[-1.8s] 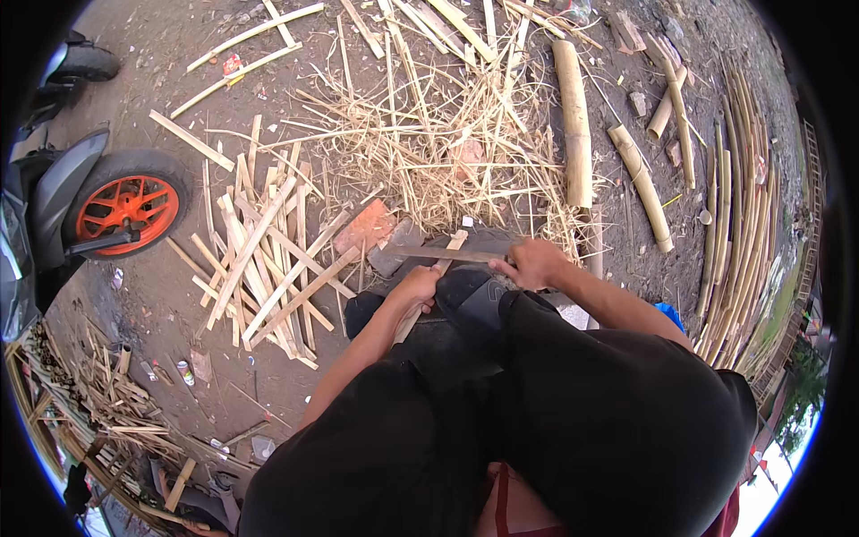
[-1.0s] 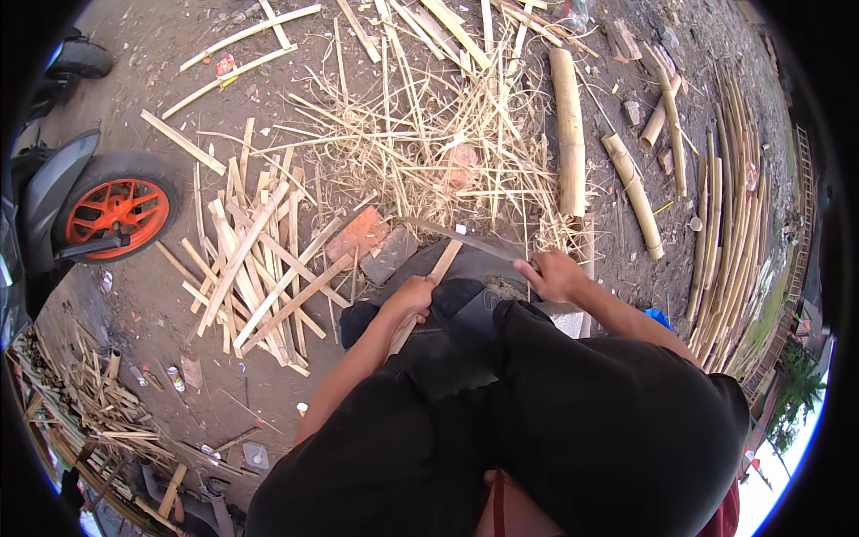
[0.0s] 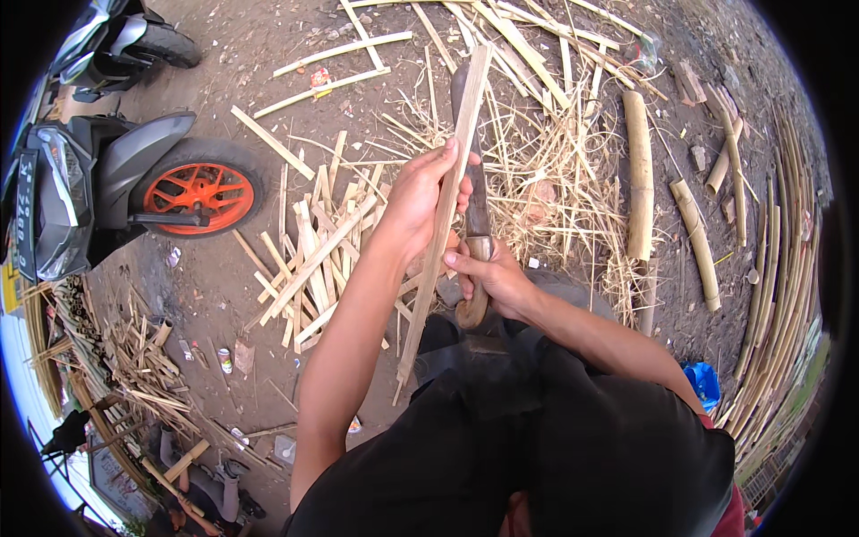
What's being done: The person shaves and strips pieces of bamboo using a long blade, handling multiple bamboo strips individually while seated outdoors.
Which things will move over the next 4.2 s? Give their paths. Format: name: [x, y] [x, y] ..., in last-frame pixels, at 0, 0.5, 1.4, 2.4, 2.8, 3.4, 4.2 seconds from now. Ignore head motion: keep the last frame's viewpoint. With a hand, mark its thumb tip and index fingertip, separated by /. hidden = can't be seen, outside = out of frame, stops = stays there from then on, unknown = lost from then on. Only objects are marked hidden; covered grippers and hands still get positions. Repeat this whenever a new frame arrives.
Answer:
long machete with wooden handle: [474, 181] [516, 170] [487, 189] [391, 250] [376, 264] [378, 260] [418, 250]
flat bamboo strip: [444, 215] [478, 215] [463, 263] [411, 270] [420, 263] [429, 262] [434, 260]
left hand: [448, 141]/[475, 166] [421, 240]/[427, 244] [440, 295]/[440, 284] [393, 303]/[386, 290] [402, 296]/[391, 285] [405, 296]/[402, 286] [413, 290]/[406, 280]
right hand: [449, 255]/[462, 260] [475, 232]/[475, 238] [467, 232]/[467, 235] [460, 285]/[489, 318] [475, 284]/[494, 309] [464, 271]/[486, 293] [488, 264]/[504, 283]

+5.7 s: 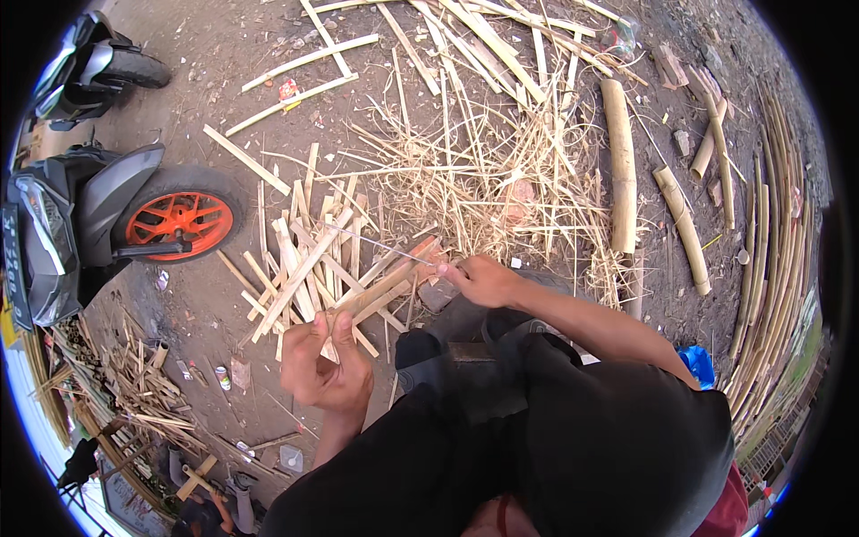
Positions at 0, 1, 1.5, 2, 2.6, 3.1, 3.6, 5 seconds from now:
long machete with wooden handle: [400, 252] [433, 248] [453, 259] [481, 250] [402, 244] [347, 282] [355, 273] [423, 276]
flat bamboo strip: [378, 291] [362, 299] [360, 295] [369, 279] [382, 290] [393, 288] [397, 298] [403, 307]
left hand: [344, 319]/[325, 321] [326, 324]/[309, 329] [318, 322]/[305, 327] [349, 327]/[335, 307] [351, 319]/[326, 314] [366, 325]/[348, 319] [366, 338]/[351, 336] [366, 336]/[354, 330]
right hand: [440, 273]/[466, 293] [469, 262]/[491, 278] [493, 271]/[516, 289] [506, 262]/[531, 290] [456, 271]/[483, 300] [432, 309]/[455, 332] [423, 312]/[443, 334] [456, 293]/[481, 310]

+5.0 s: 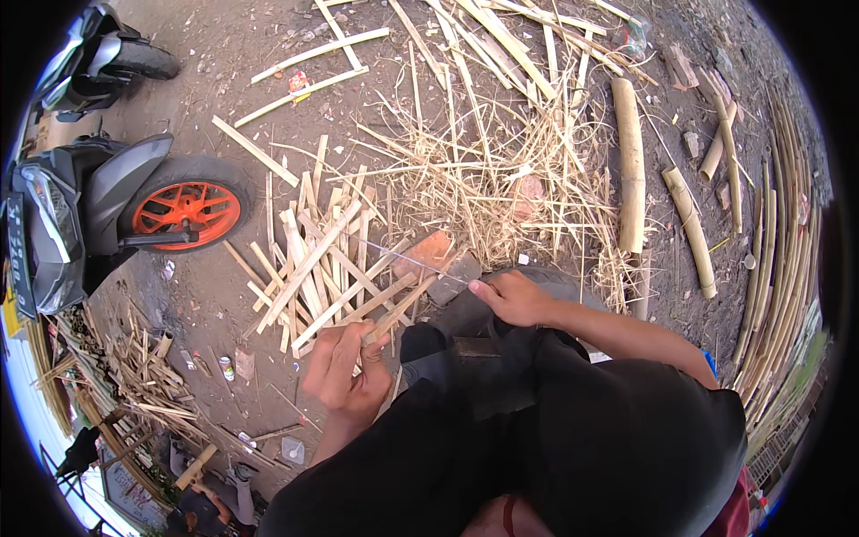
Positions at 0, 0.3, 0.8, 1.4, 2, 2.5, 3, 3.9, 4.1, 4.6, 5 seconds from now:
long machete with wooden handle: [429, 268] [442, 259] [432, 263] [490, 259] [485, 263] [402, 268] [427, 266] [499, 264] [517, 263] [563, 212] [557, 78]
flat bamboo strip: [409, 298] [402, 303] [403, 310] [398, 299] [379, 296] [379, 293] [377, 292] [325, 305] [290, 293] [322, 296] [322, 296]
left hand: [371, 327]/[359, 320] [378, 327]/[366, 322] [379, 327]/[362, 322] [367, 329]/[347, 324] [327, 323]/[312, 315] [334, 319]/[322, 312] [324, 317]/[316, 313] [231, 361]/[232, 356] [237, 411]/[237, 401] [367, 393]/[356, 391] [366, 377]/[354, 373]
right hand: [462, 286]/[487, 305] [469, 275]/[498, 294] [481, 267]/[510, 281] [522, 266]/[550, 287] [516, 273]/[542, 286] [454, 295]/[477, 314] [478, 282]/[505, 307] [531, 270]/[557, 288] [541, 267]/[570, 291] [574, 243]/[586, 243] [574, 119]/[582, 119]

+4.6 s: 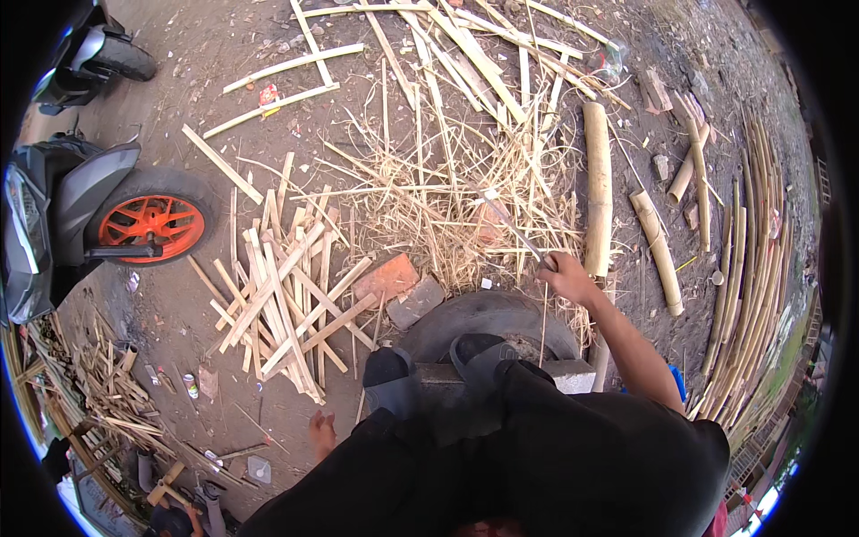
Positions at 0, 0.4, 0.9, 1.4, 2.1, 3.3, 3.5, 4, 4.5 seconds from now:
long machete with wooden handle: [523, 239] [526, 103] [512, 196] [487, 167] [523, 231] [731, 253] [710, 239] [533, 120] [515, 196]
flat bamboo strip: [481, 62] [481, 62] [481, 62] [481, 62] [481, 62] [481, 62] [481, 62] [481, 62] [395, 115]
pile of bamboo shavings: [467, 199] [467, 199] [467, 199] [455, 204] [503, 195] [721, 236] [733, 243] [729, 272] [729, 272]
left hand: [327, 417]/[315, 414] [324, 402]/[312, 398] [354, 415]/[346, 411] [338, 404]/[330, 399] [342, 400]/[335, 397] [326, 430]/[325, 430] [343, 417]/[341, 419] [332, 404]/[327, 402] [356, 427]/[352, 427]
right hand: [535, 270]/[547, 270] [539, 145]/[547, 145] [547, 219]/[548, 217] [517, 205]/[529, 204] [547, 245]/[560, 254] [707, 277]/[712, 284] [718, 267]/[719, 289] [539, 149]/[549, 153] [528, 203]/[535, 198]

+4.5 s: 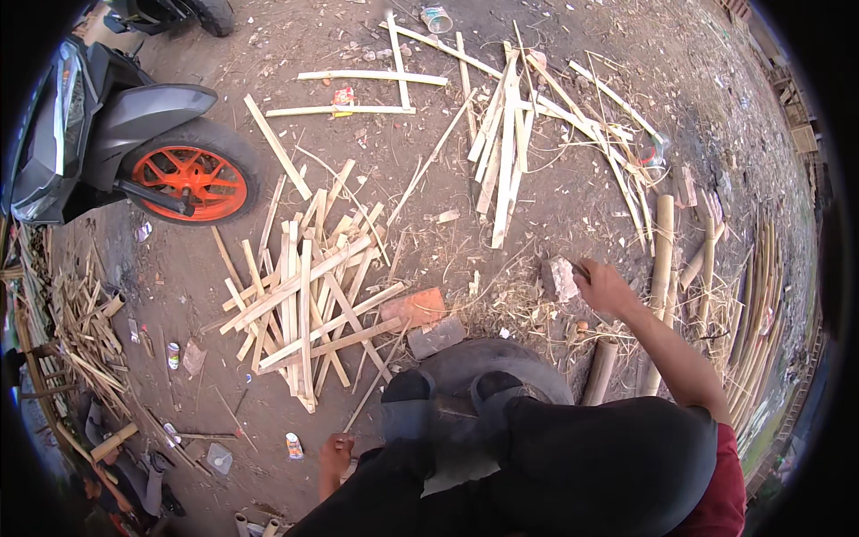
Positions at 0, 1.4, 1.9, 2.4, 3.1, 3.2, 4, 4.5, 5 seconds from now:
long machete with wooden handle: [569, 262] [568, 278] [566, 342] [569, 356] [584, 335] [588, 330] [585, 369] [588, 171] [449, 176]
flat bamboo strip: [507, 164] [485, 213] [485, 213] [475, 205] [481, 210] [485, 212] [447, 196] [513, 190] [441, 239]
pale bamboo slat: [521, 148] [530, 210] stops
left hand: [352, 439]/[347, 437] [361, 425]/[354, 421] [361, 341]/[348, 326] [466, 289]/[453, 280] [463, 276]/[463, 277] [461, 275]/[463, 275] [389, 363]/[396, 349] [445, 354]/[446, 342] [444, 236]/[424, 180]
right hand: [580, 270]/[584, 268] [569, 287]/[574, 281] [565, 354]/[570, 351] [566, 407]/[562, 414] [578, 386]/[571, 398] [578, 382]/[571, 394] [579, 376]/[579, 377] [547, 263]/[551, 254] [461, 307]/[472, 283]

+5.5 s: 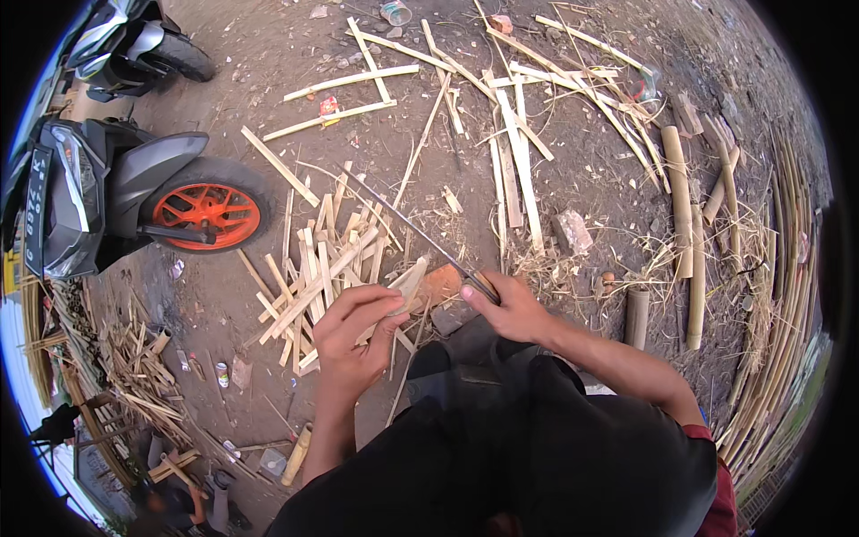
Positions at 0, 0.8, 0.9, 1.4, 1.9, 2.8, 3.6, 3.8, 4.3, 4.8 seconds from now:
long machete with wooden handle: [427, 239] [430, 276] [420, 275] [412, 262] [398, 238] [390, 244] [429, 204] [434, 205] [414, 120] [396, 218]
flat bamboo strip: [403, 289] [400, 282] [402, 273] [366, 265] [369, 268] [376, 274] [374, 263] [375, 254] [370, 259] [356, 254]
left hand: [401, 316]/[396, 304] [328, 306]/[341, 309] [334, 284]/[343, 300] [307, 250]/[313, 268] [317, 247]/[324, 267] [327, 244]/[333, 262] [304, 218]/[326, 241] [326, 195]/[345, 215] [322, 188]/[343, 214] [297, 205]/[324, 224]
right hand: [466, 296]/[481, 296] [475, 299]/[493, 315] [463, 292]/[481, 306] [455, 279]/[465, 292] [444, 261]/[457, 281] [436, 263]/[453, 279] [465, 239]/[477, 273] [475, 243]/[496, 268] [459, 170]/[479, 177] [423, 282]/[441, 290]

